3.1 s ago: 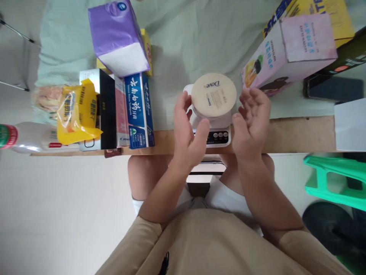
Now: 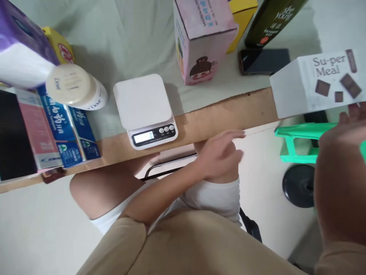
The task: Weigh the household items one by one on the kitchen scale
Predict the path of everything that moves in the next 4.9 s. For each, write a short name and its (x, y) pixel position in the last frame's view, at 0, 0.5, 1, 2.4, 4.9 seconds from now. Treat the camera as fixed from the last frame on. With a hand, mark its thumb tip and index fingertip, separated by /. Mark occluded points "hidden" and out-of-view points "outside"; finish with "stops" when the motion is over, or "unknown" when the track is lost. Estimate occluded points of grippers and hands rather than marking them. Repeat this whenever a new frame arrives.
white Su-per Meal box: (323, 84) (284, 89) (301, 101) (106, 104) hidden
left hand: (246, 152)/(249, 139) (310, 134)/(290, 117) (310, 146)/(277, 101) (67, 189)/(81, 179) (44, 208)/outside

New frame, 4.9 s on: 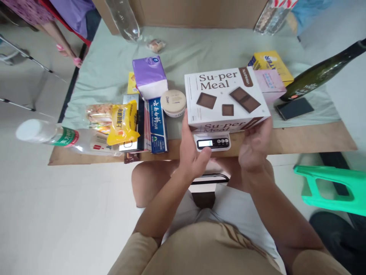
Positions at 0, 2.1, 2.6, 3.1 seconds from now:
white Su-per Meal box: (225, 99) (188, 73) stops
pink cartoon girl box: (270, 86) (270, 86) (266, 82) (259, 76)
left hand: (209, 154)/(189, 111) (224, 87)/(216, 74) unknown
right hand: (253, 140)/(256, 108) (248, 87)/(244, 82) unknown

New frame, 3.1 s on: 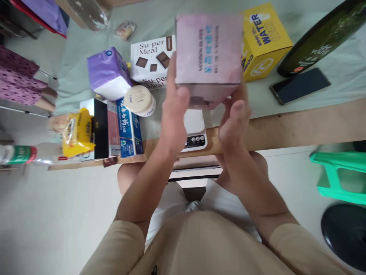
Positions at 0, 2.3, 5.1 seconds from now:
pink cartoon girl box: (208, 60) (129, 37) (129, 37)
left hand: (184, 83)/(193, 57) (142, 132)/(148, 149) (194, 21)/(188, 6)
right hand: (237, 104)/(226, 64) (241, 98)/(222, 107) (274, 47)/(267, 34)

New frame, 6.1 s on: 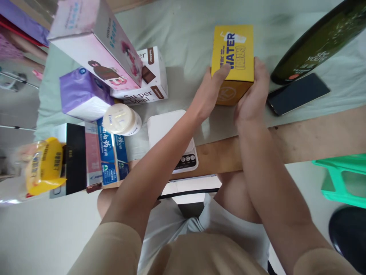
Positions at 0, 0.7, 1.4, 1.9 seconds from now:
yellow WATER box: (233, 63) (118, 150) (114, 151) (106, 157)
left hand: (231, 59)/(238, 56) (103, 217)/(137, 148) (106, 190)/(141, 148) outside/(74, 190)

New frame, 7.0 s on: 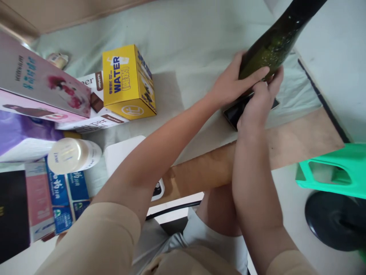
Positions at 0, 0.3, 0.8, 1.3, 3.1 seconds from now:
dark green pump bottle: (274, 44) (251, 28) outside (82, 162) (89, 165)
left hand: (265, 68)/(257, 59) (249, 76)/(234, 50) outside (54, 235)/(58, 173) (56, 205)/(83, 182)
right hand: (254, 89)/(274, 63) (227, 93)/(260, 53) unknown

